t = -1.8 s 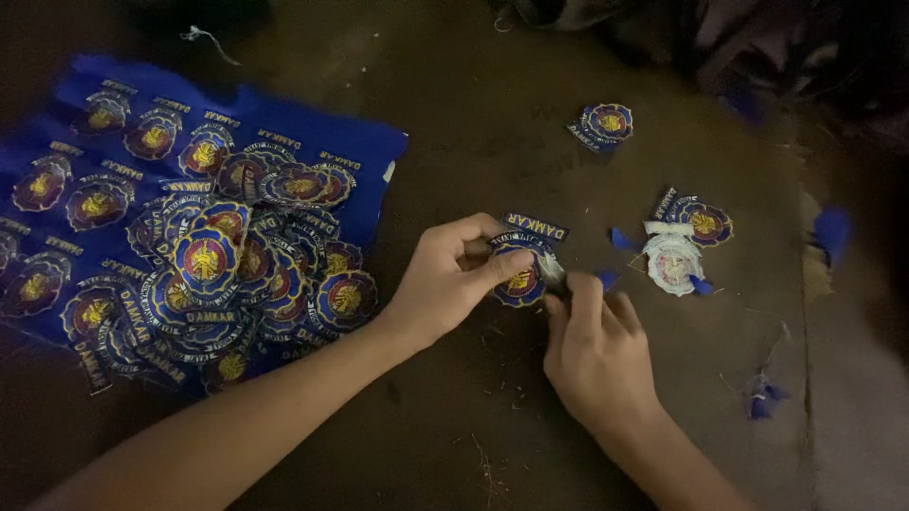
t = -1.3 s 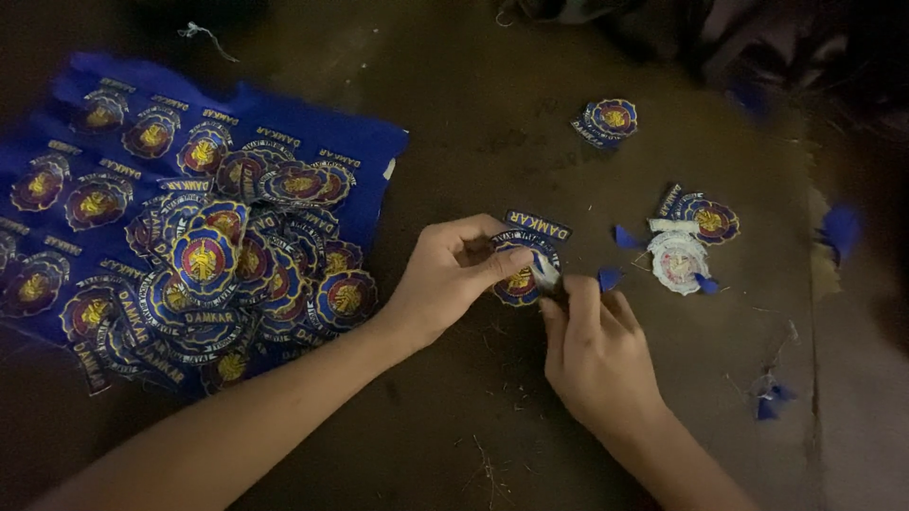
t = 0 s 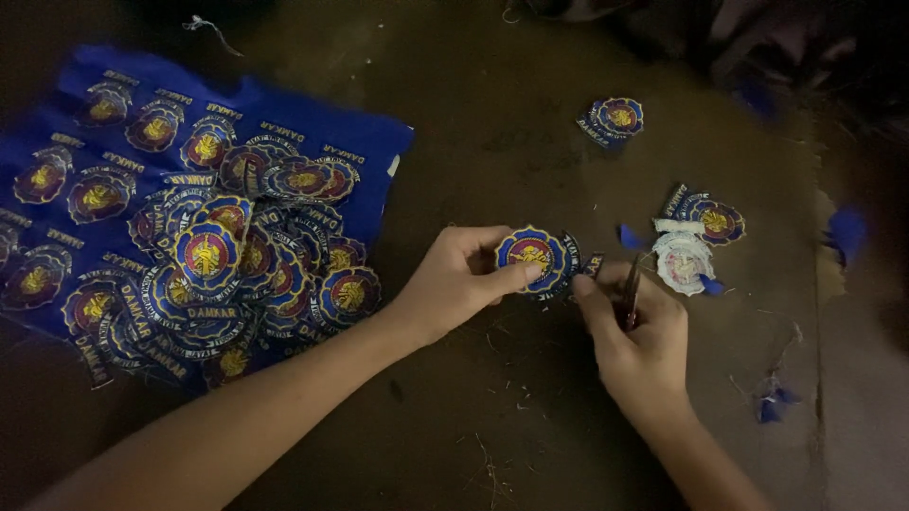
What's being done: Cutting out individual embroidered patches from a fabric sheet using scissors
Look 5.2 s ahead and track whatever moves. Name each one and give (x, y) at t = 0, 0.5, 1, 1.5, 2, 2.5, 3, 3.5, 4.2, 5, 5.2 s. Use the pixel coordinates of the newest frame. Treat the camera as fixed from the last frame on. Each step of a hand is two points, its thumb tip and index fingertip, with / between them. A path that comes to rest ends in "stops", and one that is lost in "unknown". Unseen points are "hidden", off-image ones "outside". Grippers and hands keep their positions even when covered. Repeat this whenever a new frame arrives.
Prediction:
small thread snip scissors: (631, 294) (663, 284) (575, 287) (579, 286) (602, 279) (595, 289) (579, 286) (578, 288) (586, 280) (586, 280) (574, 286)
left hand: (543, 269)/(538, 264) (552, 284)/(545, 281) (537, 269)/(540, 260) (532, 263)/(530, 273) (537, 281)/(537, 287) (534, 271)/(545, 257) (547, 289)/(549, 264) (547, 290)/(549, 265) (536, 272)/(544, 255) (533, 277)/(544, 261) (533, 278)/(547, 252)
right hand: (579, 281)/(581, 296) (624, 272)/(603, 281) (560, 301)/(594, 270) (559, 306)/(593, 277) (579, 299)/(618, 272) (578, 306)/(613, 274) (567, 300)/(589, 286) (571, 298)/(587, 290) (569, 303)/(601, 276) (579, 301)/(592, 274) (564, 305)/(584, 281)

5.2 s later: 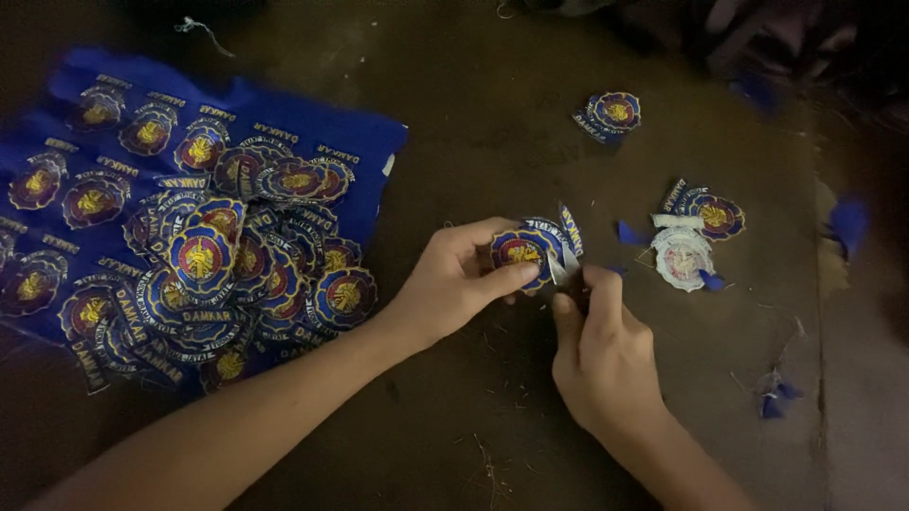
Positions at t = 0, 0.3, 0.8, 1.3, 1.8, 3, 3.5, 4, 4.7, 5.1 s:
embroidered DAMKAR patch: (533, 254) (531, 250) (537, 273) (570, 244) (556, 236) (545, 234) (544, 237) (543, 234) (548, 245) (552, 244)
small thread snip scissors: (572, 282) (577, 277) (634, 289) (663, 289) (640, 284) (570, 288) stops
left hand: (530, 275)/(544, 248) (532, 273)/(539, 252) (537, 299)/(551, 265) (551, 271)/(549, 237) (539, 285)/(551, 271) (531, 262)/(539, 257) (529, 262)/(535, 257) (528, 264)/(536, 260) (529, 261)/(536, 265) (530, 261)/(533, 271)
right hand: (563, 302)/(583, 277) (569, 301)/(581, 279) (576, 278)/(587, 278) (611, 272)/(619, 273) (589, 278)/(582, 275) (558, 310)/(589, 271) (554, 311)/(586, 270) (556, 311)/(580, 268) (550, 312)/(577, 268) (548, 316)/(579, 268)

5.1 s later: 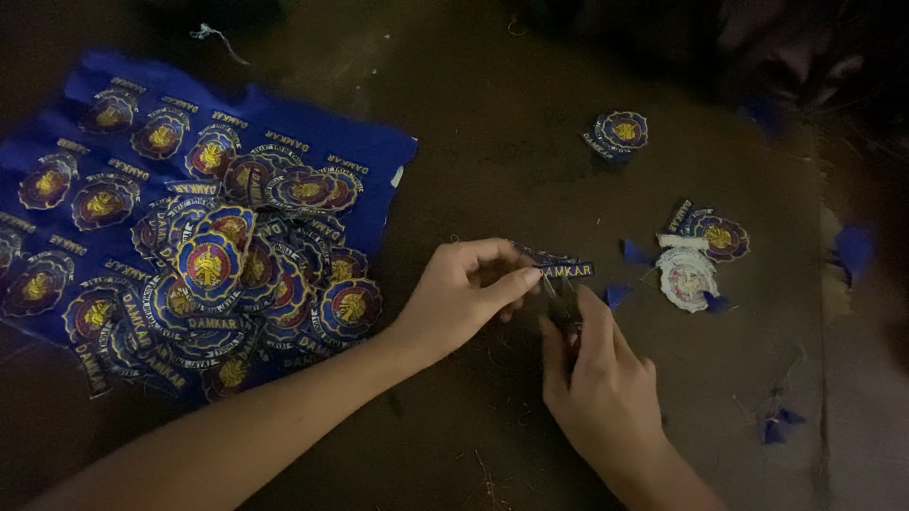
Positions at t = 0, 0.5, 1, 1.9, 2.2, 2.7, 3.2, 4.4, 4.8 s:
embroidered DAMKAR patch: (554, 263) (548, 254) (551, 262) (545, 263) (542, 260) (518, 232) (517, 230) (519, 232) (532, 239)
small thread snip scissors: (564, 308) (558, 303) (557, 302) (626, 310) (618, 314) (577, 300) (569, 301) (565, 298) (573, 296)
left hand: (533, 279)/(535, 289) (534, 285)/(538, 291) (532, 283)/(541, 285) (531, 315)/(547, 284) (541, 311)/(550, 292) (527, 279)/(529, 269) (522, 277)/(522, 270) (530, 281)/(528, 266) (534, 296)/(538, 266)
right hand: (547, 333)/(579, 286) (555, 329)/(571, 296) (551, 328)/(571, 299) (579, 303)/(572, 290) (572, 308)/(566, 300) (561, 323)/(590, 287) (557, 326)/(587, 283) (563, 328)/(587, 281) (569, 323)/(592, 280)

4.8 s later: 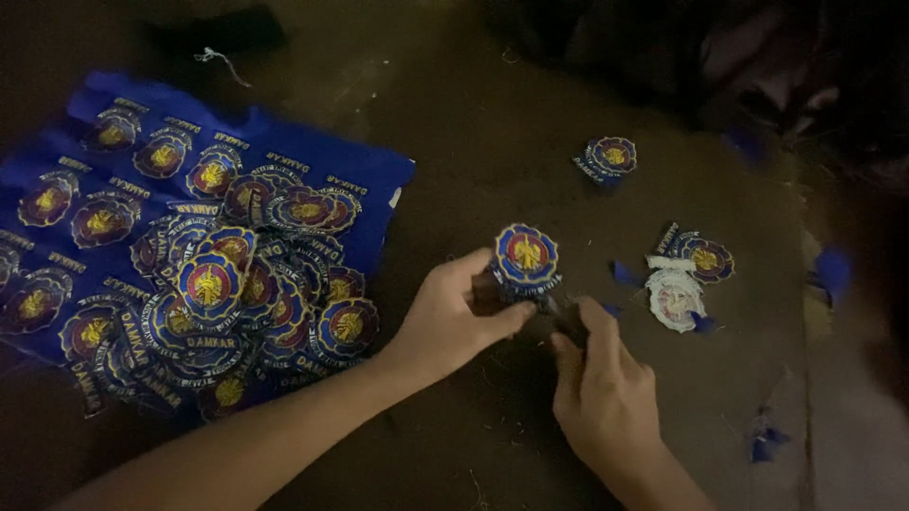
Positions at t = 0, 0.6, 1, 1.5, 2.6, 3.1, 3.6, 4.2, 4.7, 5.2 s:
small thread snip scissors: (564, 318) (554, 315) (552, 315) (550, 314) (549, 317) (545, 321) (547, 319) (570, 321) (561, 322) (559, 321)
left hand: (526, 318)/(530, 289) (523, 299)/(521, 279) (522, 303)/(528, 274) (523, 301)/(526, 273) (520, 306)/(529, 275) (522, 305)/(525, 281) (524, 305)/(526, 284) (522, 306)/(524, 273) (517, 294)/(533, 296) (519, 296)/(524, 303)
right hand: (560, 344)/(582, 303) (554, 342)/(572, 302) (554, 339)/(573, 303) (555, 341)/(575, 305) (553, 343)/(572, 304) (558, 345)/(566, 301) (549, 346)/(562, 305) (566, 339)/(584, 306) (548, 339)/(575, 308) (548, 340)/(575, 311)

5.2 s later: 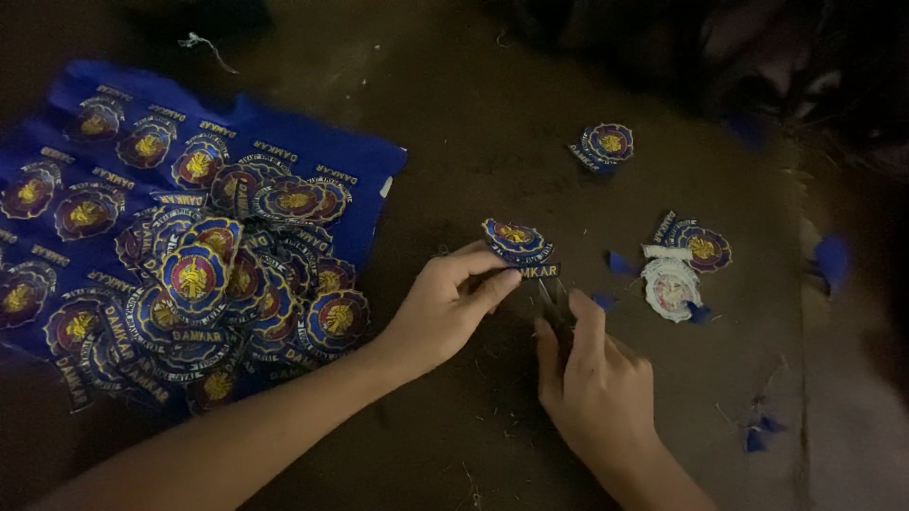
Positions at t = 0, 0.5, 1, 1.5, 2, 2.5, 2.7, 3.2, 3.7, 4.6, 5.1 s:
embroidered DAMKAR patch: (520, 247) (519, 248) (516, 254) (518, 260) (521, 259) (522, 261) (522, 257) (546, 282) (535, 288) (522, 258) (527, 263)
small thread snip scissors: (557, 308) (555, 307) (550, 309) (544, 311) (546, 308) (551, 309) (568, 306) (633, 321) (619, 333) (556, 299) (552, 304)
left hand: (515, 284)/(521, 290) (517, 288)/(530, 283) (518, 292)/(525, 290) (518, 296)/(529, 294) (520, 296)/(525, 299) (521, 295)/(535, 298) (520, 293)/(523, 303) (529, 333)/(529, 333) (529, 319)/(541, 302) (506, 278)/(515, 281) (509, 283)/(519, 285)
right hand: (547, 328)/(574, 298) (546, 322)/(574, 297) (545, 327)/(572, 297) (542, 335)/(559, 295) (544, 332)/(560, 298) (553, 330)/(559, 301) (564, 328)/(575, 299) (585, 306)/(620, 310) (569, 316)/(613, 315) (552, 312)/(574, 277) (553, 315)/(570, 295)

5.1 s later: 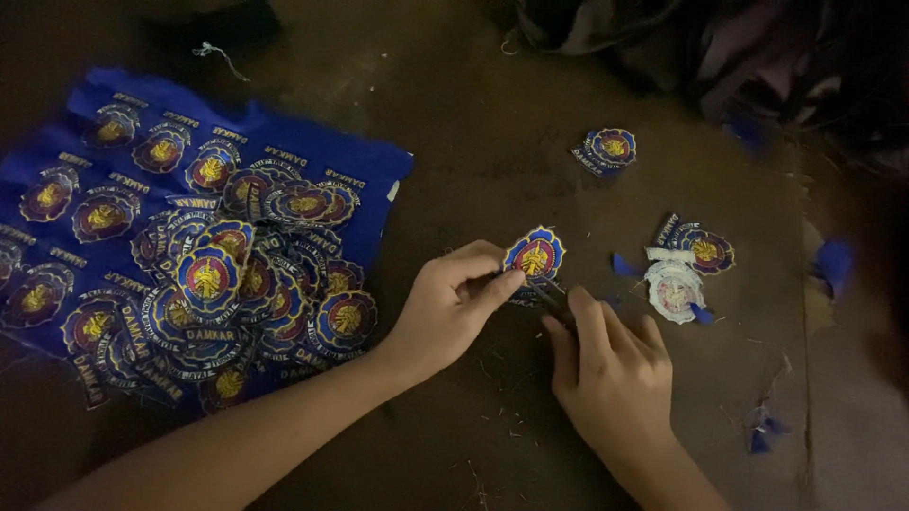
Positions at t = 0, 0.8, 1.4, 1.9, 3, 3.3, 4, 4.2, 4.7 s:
right hand: (559, 314)/(576, 294) (557, 318)/(573, 295) (553, 316)/(571, 294) (551, 328)/(564, 298) (546, 328)/(566, 309) (546, 322)/(563, 312) (552, 320)/(566, 313) (559, 318)/(569, 312) (554, 318)/(575, 307)

